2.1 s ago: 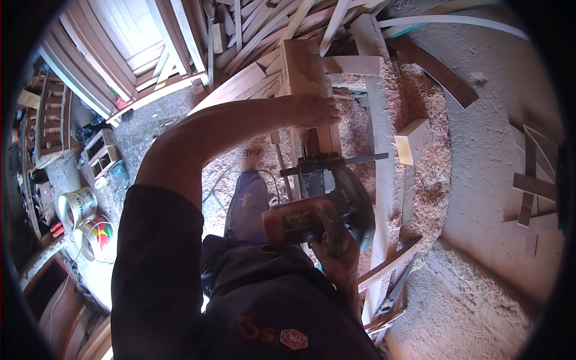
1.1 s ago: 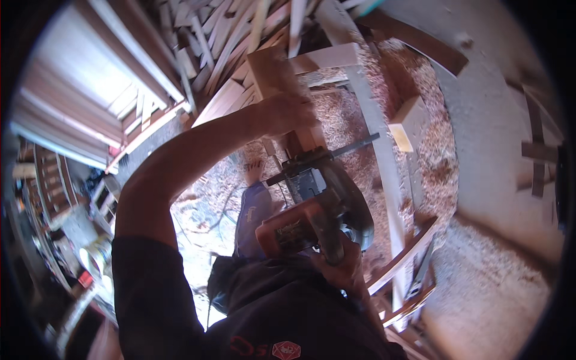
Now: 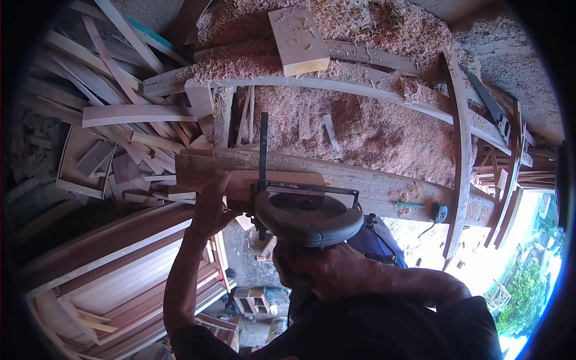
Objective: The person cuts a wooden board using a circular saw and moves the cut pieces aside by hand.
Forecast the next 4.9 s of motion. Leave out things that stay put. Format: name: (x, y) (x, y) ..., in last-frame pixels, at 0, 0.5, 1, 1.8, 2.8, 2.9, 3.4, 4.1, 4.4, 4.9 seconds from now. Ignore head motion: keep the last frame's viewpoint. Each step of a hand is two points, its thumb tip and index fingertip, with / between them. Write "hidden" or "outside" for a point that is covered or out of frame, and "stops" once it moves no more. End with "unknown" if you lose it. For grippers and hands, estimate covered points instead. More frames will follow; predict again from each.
circular saw: (306, 220) (305, 220) (299, 220) (294, 220) (287, 217) (288, 216) (290, 217) (286, 217) (284, 216) (279, 216)
left hand: (241, 213)/(227, 175) (241, 213)/(228, 175) (239, 213)/(227, 176) (240, 210)/(229, 173) (232, 215)/(219, 187) (233, 219)/(216, 197) (292, 263)/(282, 252) (284, 259)/(276, 249) (282, 256)/(275, 245) (274, 241)/(265, 237)
right hand: (307, 278)/(288, 259) (308, 281)/(286, 257) (301, 278)/(278, 256) (301, 276)/(276, 254) (294, 274)/(270, 256) (295, 274)/(272, 257) (291, 274)/(272, 256) (284, 273)/(264, 254) (284, 274)/(267, 257) (281, 275)/(264, 260)

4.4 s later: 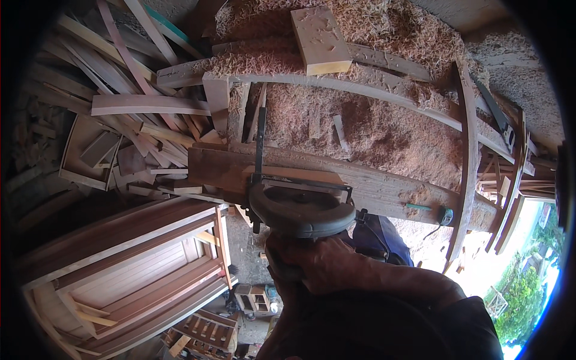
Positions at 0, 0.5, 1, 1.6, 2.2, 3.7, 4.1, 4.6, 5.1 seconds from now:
circular saw: (300, 213) (297, 213) (295, 212) (287, 208) (282, 205) (270, 202) (263, 201) (251, 201) (244, 198)
left hand: (295, 252)/(288, 242) (289, 237)/(280, 234) (289, 250)/(276, 239) (286, 249)/(271, 241) (280, 250)/(270, 243) (264, 251)/(250, 244) (250, 253)/(248, 241) (251, 248)/(232, 242) (222, 255)/(231, 237)
right hand: (301, 270)/(285, 253) (298, 271)/(282, 255) (297, 269)/(282, 253) (288, 266)/(272, 251) (283, 266)/(261, 244) (271, 264)/(255, 245) (263, 264)/(239, 241) (252, 260)/(232, 239) (243, 260)/(220, 229)

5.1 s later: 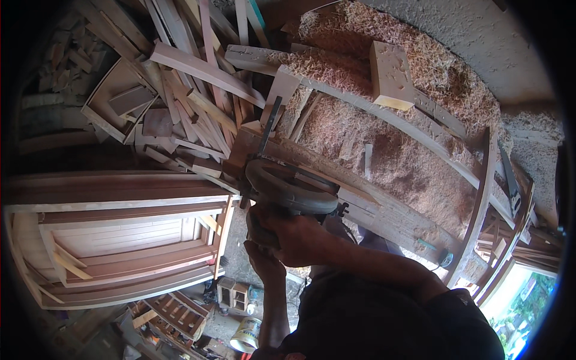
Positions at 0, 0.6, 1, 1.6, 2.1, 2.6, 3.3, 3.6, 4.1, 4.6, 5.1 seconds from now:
circular saw: (287, 193) (279, 189) (266, 183) (253, 174) (452, 227) (470, 262) (468, 276) (463, 274) (454, 263) (447, 256) (438, 250)
short wooden board: (326, 180) (326, 180) (326, 180) (326, 180) (326, 180) (306, 176) (436, 108) (430, 96) stops
short wooden board with yellowish end: (392, 76) (392, 76) (392, 76) (392, 76) (392, 76) (392, 76) (392, 76) (392, 76) (378, 69) (356, 130) (347, 208)
left hand: (247, 242)/(257, 228) (239, 239)/(251, 222) (227, 234)/(238, 217) (209, 245)/(210, 222) (308, 189)/(300, 187) (324, 174)/(293, 179) (435, 110)/(428, 93) (396, 102)/(380, 91) (372, 82)/(367, 91) (350, 158)/(330, 157) (350, 230)/(327, 225)
right hand: (273, 252)/(260, 216) (268, 245)/(252, 208) (255, 240)/(236, 200) (254, 239)/(231, 202) (444, 259)/(452, 232) (464, 287)/(470, 265) (456, 298)/(463, 281) (449, 295)/(456, 280) (447, 287)/(453, 270) (444, 281)/(451, 257) (439, 272)/(441, 258)

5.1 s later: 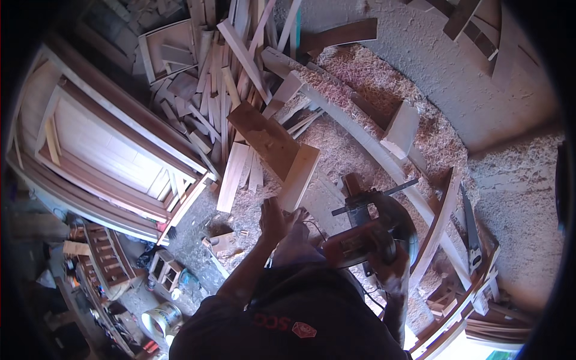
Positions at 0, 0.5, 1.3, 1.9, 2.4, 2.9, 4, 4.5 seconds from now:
circular saw: (373, 232) (363, 238) (358, 237) (360, 236) (356, 237) stops
short wooden board with yellowish end: (298, 178) (291, 174) (296, 171) (287, 174) (286, 172) (280, 179) (292, 166) (292, 166)
left hand: (296, 212)/(277, 197) (296, 186)/(276, 174) (312, 181)/(286, 164) (282, 178)/(290, 163) (282, 172)/(293, 162) (285, 189)/(270, 171) (291, 169)/(305, 156) (307, 159)/(270, 155)
right hand: (371, 255)/(376, 245) (359, 257)/(365, 244) (356, 258)/(357, 239) (358, 263)/(358, 241) (348, 264)/(356, 247) stops

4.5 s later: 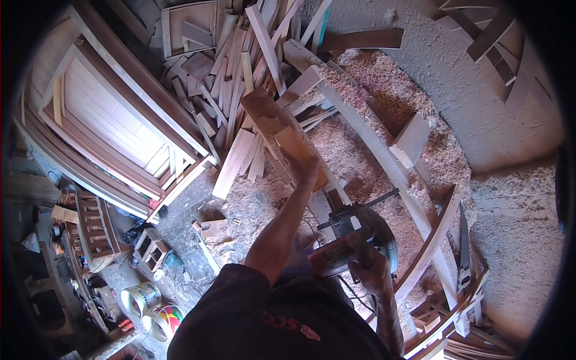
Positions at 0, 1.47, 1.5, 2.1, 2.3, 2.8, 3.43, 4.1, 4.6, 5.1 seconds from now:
circular saw: (357, 241) (322, 216) (323, 216) (323, 215) (322, 214) (320, 212) (323, 216) (337, 241) (332, 232) (323, 216)
left hand: (316, 154)/(279, 144) (292, 167)/(311, 149) (291, 170)/(311, 149) (287, 182)/(312, 149) (287, 182)/(312, 149) (284, 179)/(311, 149) (281, 178)/(311, 146) (277, 176)/(309, 144) (277, 182)/(309, 144) (286, 181)/(310, 145)
right hand: (348, 264)/(357, 252) (316, 249)/(324, 231) (316, 249)/(324, 231) (317, 248)/(323, 226) (318, 246)/(324, 227) (314, 244)/(320, 229) (318, 247)/(324, 231) (332, 274)/(337, 252) (328, 266)/(332, 245) (318, 246)/(324, 226)

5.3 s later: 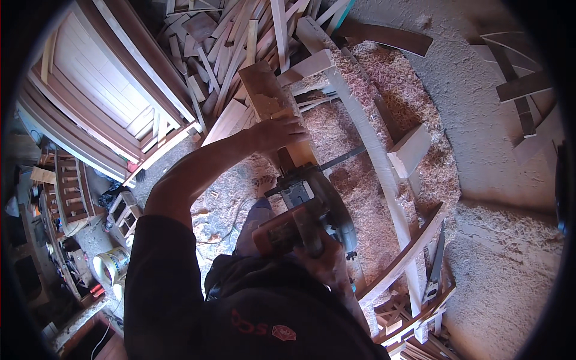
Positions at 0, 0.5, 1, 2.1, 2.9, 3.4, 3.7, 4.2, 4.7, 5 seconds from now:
circular saw: (308, 216) (306, 210) (303, 204) (293, 182) (303, 171) (301, 171) (303, 167) (298, 163) stops
short wooden board with yellowish end: (295, 140) (295, 141) (292, 138) (286, 126) (305, 133) (313, 138) stops
left hand: (275, 166)/(307, 136) (275, 158)/(307, 131) (270, 156)/(306, 129) (261, 143)/(295, 120) (255, 132)/(290, 112) (256, 132)/(286, 109) (255, 130)/(287, 110) (253, 128)/(287, 110) (251, 126)/(283, 108) (222, 148)/(221, 132)
right hand: (297, 249)/(307, 227) (297, 242)/(306, 227) (293, 239)/(302, 226) (279, 220)/(288, 207) (270, 209)/(276, 176) (264, 206)/(273, 166) (265, 203)/(274, 165) (261, 199)/(267, 168) (258, 195)/(264, 165) (258, 193)/(266, 164)

